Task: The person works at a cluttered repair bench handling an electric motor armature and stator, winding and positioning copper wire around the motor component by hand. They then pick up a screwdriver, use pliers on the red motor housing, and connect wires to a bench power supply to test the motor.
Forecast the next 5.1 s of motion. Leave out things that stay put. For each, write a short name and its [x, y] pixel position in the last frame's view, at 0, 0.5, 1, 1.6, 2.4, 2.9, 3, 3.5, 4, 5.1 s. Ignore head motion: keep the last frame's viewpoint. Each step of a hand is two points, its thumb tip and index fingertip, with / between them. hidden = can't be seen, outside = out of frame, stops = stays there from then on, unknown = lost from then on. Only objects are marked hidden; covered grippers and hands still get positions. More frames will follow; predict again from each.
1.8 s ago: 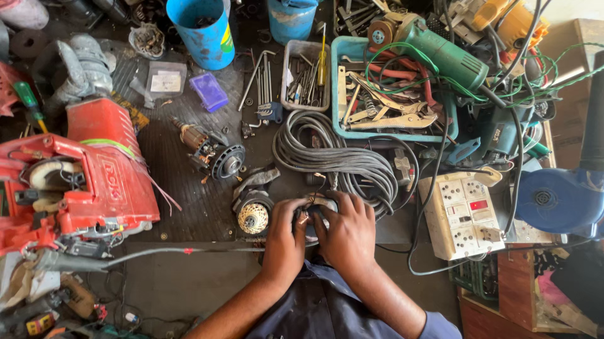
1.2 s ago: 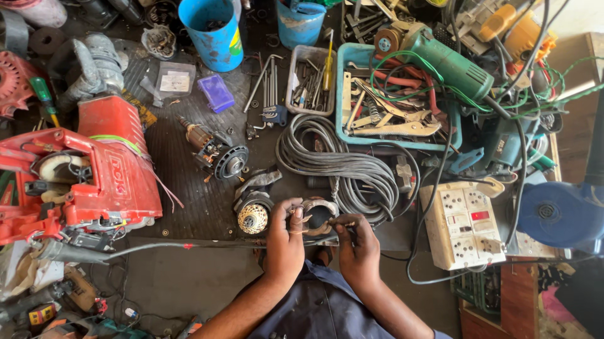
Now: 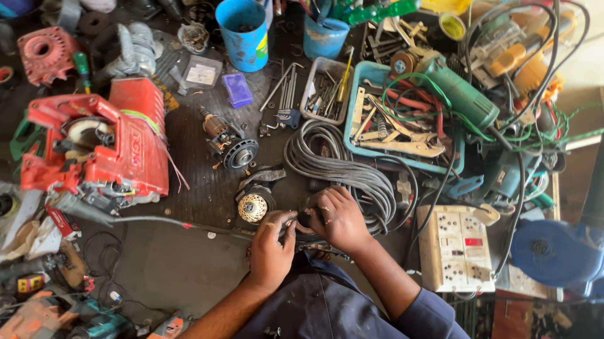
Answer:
motor stator with copper windings: [309, 218] [308, 217] [312, 217] [320, 224] [319, 220] [318, 218] [319, 217] [318, 217] [320, 217] [311, 228]
left hand: [296, 224]/[292, 213] [295, 227]/[293, 218] [286, 225]/[292, 224] [312, 225]/[314, 218] [312, 221]/[311, 220] [312, 229]/[307, 227] [312, 229]/[308, 228] [314, 230]/[311, 225] [295, 238]/[309, 218] [323, 243]/[292, 196]
right hand: [312, 213]/[315, 205] [308, 206]/[318, 205] [314, 210]/[320, 194] [327, 238]/[327, 233] [323, 231]/[326, 226] [324, 239]/[328, 230] [324, 238]/[328, 230] [325, 237]/[325, 230] [329, 245]/[345, 213] [332, 248]/[327, 216]

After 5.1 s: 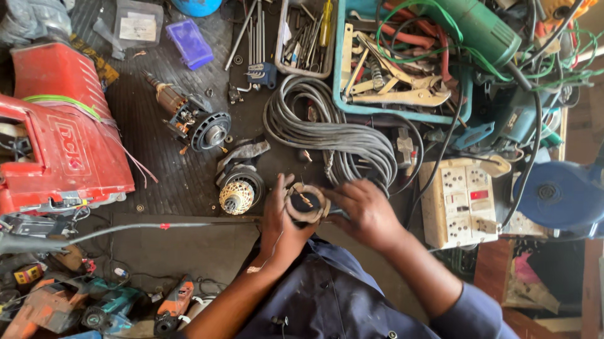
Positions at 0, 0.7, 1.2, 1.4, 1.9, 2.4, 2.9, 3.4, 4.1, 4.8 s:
motor stator with copper windings: [306, 203] [296, 207] [304, 200] [303, 200] [305, 204] [313, 203] [298, 204] [299, 203] [304, 209] [332, 260]
left hand: [321, 216]/[280, 173] [314, 225]/[263, 185] [325, 217]/[273, 175] [328, 210]/[281, 178] [304, 230]/[297, 171] [305, 232]/[319, 183] [304, 235]/[272, 188] [305, 229]/[288, 174] [310, 234]/[310, 187] [291, 272]/[323, 219]
right hand: [331, 223]/[323, 190] [318, 217]/[316, 197] [329, 221]/[320, 198] [320, 210]/[312, 201] [315, 220]/[303, 225] [321, 220]/[298, 225] [343, 238]/[332, 232] [314, 218]/[318, 189] [335, 241]/[338, 208] [381, 257]/[378, 234]

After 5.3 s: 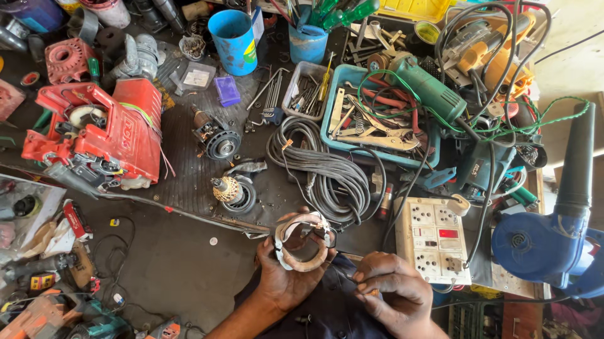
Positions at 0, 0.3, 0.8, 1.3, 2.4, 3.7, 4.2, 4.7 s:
motor stator with copper windings: [302, 242] [306, 240] [302, 240] [279, 228] [255, 220] [274, 221] [285, 216] [283, 219]
left hand: [268, 238]/[303, 210] [271, 237]/[305, 208] [268, 238]/[300, 209] [240, 217]/[286, 197] [222, 206]/[274, 197] [279, 248]/[281, 202] [280, 229]/[286, 203] [282, 247]/[274, 193]
right hand: [361, 296]/[363, 289] [364, 292]/[366, 283] [356, 296]/[361, 286] [315, 226]/[318, 208] [280, 242]/[282, 230] [282, 245]/[295, 216] [272, 248]/[296, 207] [277, 244]/[303, 203]

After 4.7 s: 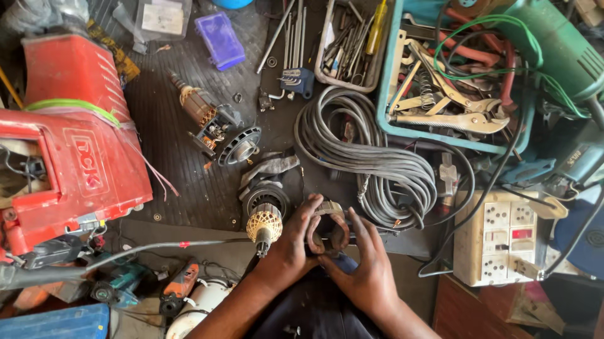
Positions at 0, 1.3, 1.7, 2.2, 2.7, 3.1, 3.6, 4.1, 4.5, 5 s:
motor stator with copper windings: [327, 229] [332, 249] [321, 289] [333, 282] [328, 264] [322, 266] [314, 268] [318, 233] [326, 223] [322, 220]
left hand: [326, 255]/[314, 201] [338, 276]/[322, 228] outside/[312, 229] [317, 334]/[322, 225] [330, 310]/[315, 223] [326, 314]/[315, 232] [319, 306]/[320, 243] [323, 257]/[318, 214] [332, 243]/[322, 202] [328, 252]/[300, 195]
right hand: [324, 261]/[352, 211] [382, 282]/[375, 264] [385, 278]/[391, 267] [369, 274]/[394, 277] [367, 256]/[380, 258] [366, 265]/[347, 262] [352, 260]/[338, 256] [349, 239]/[347, 217] [355, 245]/[368, 207] [374, 236]/[383, 211]

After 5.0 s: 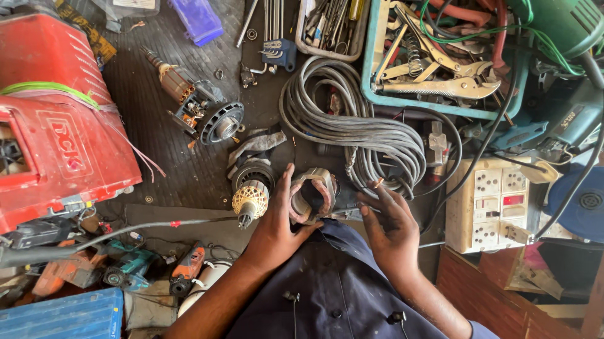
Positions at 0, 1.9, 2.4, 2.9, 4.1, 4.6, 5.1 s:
red and black test lead with black plug: hidden hidden outside outside outside outside [271, 306]
left hand: [320, 227]/[288, 171] outside outside outside [91, 258]/[104, 250] [112, 294]/[114, 283] [59, 334]/[45, 316]

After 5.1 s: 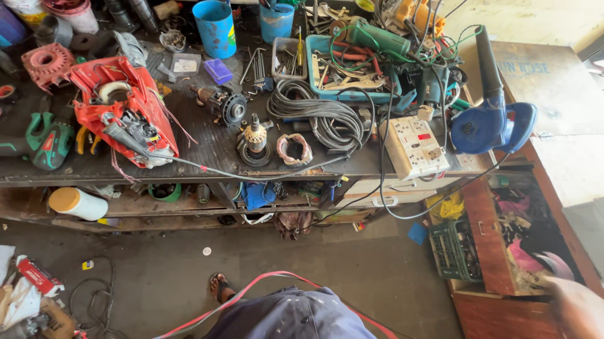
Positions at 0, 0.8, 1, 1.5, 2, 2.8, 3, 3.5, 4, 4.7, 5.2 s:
red and black test lead with black plug: [278, 274] [258, 220] [258, 198] [267, 177] [278, 181] [280, 168] [275, 168] [271, 170] [271, 179] [278, 179] [281, 169]
left hand: [91, 280]/[81, 265] [279, 209]/[287, 216] [279, 191]/[278, 202] [285, 166]/[289, 172] [297, 176]/[298, 171] [288, 168]/[281, 144] [287, 168]/[280, 147] [285, 170]/[276, 152] [283, 175]/[277, 171] [295, 174]/[300, 182] [296, 164]/[303, 175]
right hand: [543, 271]/[546, 279] [289, 234]/[291, 235] [307, 191]/[311, 186] [301, 150]/[311, 148] [302, 151]/[301, 138] [317, 167]/[314, 139] [318, 165]/[312, 139] [318, 166]/[315, 143] [327, 164]/[328, 148] [317, 177]/[317, 171] [318, 152]/[317, 142]

